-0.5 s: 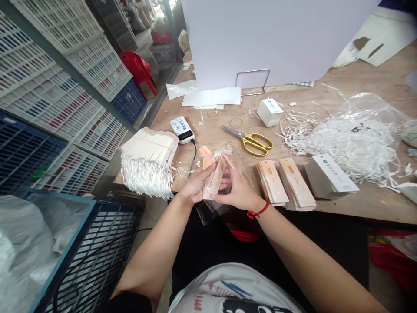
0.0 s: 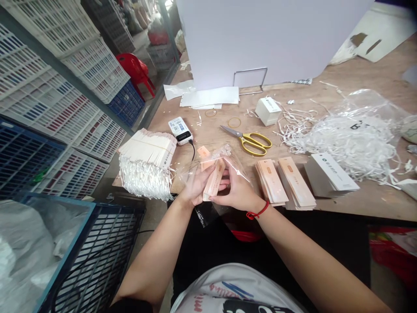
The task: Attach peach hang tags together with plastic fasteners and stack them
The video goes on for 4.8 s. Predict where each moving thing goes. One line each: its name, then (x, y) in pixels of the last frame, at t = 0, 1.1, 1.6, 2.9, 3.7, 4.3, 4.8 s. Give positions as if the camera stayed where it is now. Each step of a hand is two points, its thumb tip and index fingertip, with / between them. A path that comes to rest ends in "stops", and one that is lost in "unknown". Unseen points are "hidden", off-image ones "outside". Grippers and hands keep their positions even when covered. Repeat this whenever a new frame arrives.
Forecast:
thick stack of peach hang tags: (214, 180) (214, 180) (212, 177) (212, 177) (213, 176) (214, 180) (243, 170)
thin stack of peach hang tags: (208, 169) hidden hidden hidden hidden hidden (210, 180)
left hand: (217, 165)/(225, 166) (219, 165)/(222, 166) (215, 164)/(217, 164) (216, 165)/(219, 166) (215, 165)/(221, 168) (219, 168)/(221, 169) (214, 165)/(217, 163)
right hand: (211, 197)/(219, 155) (212, 196)/(218, 157) (207, 194)/(220, 158) (207, 193)/(217, 161) (208, 191)/(218, 161) (207, 196)/(216, 159) (253, 177)/(237, 151)

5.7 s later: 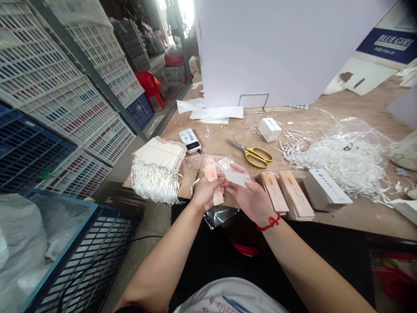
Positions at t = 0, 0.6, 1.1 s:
thick stack of peach hang tags: (236, 178) (277, 205) (272, 192)
left hand: (228, 176)/(224, 175) (225, 171)/(222, 174) (217, 173)/(224, 172)
right hand: (243, 180)/(232, 167) (280, 239)/(262, 187) (280, 215)/(260, 174)

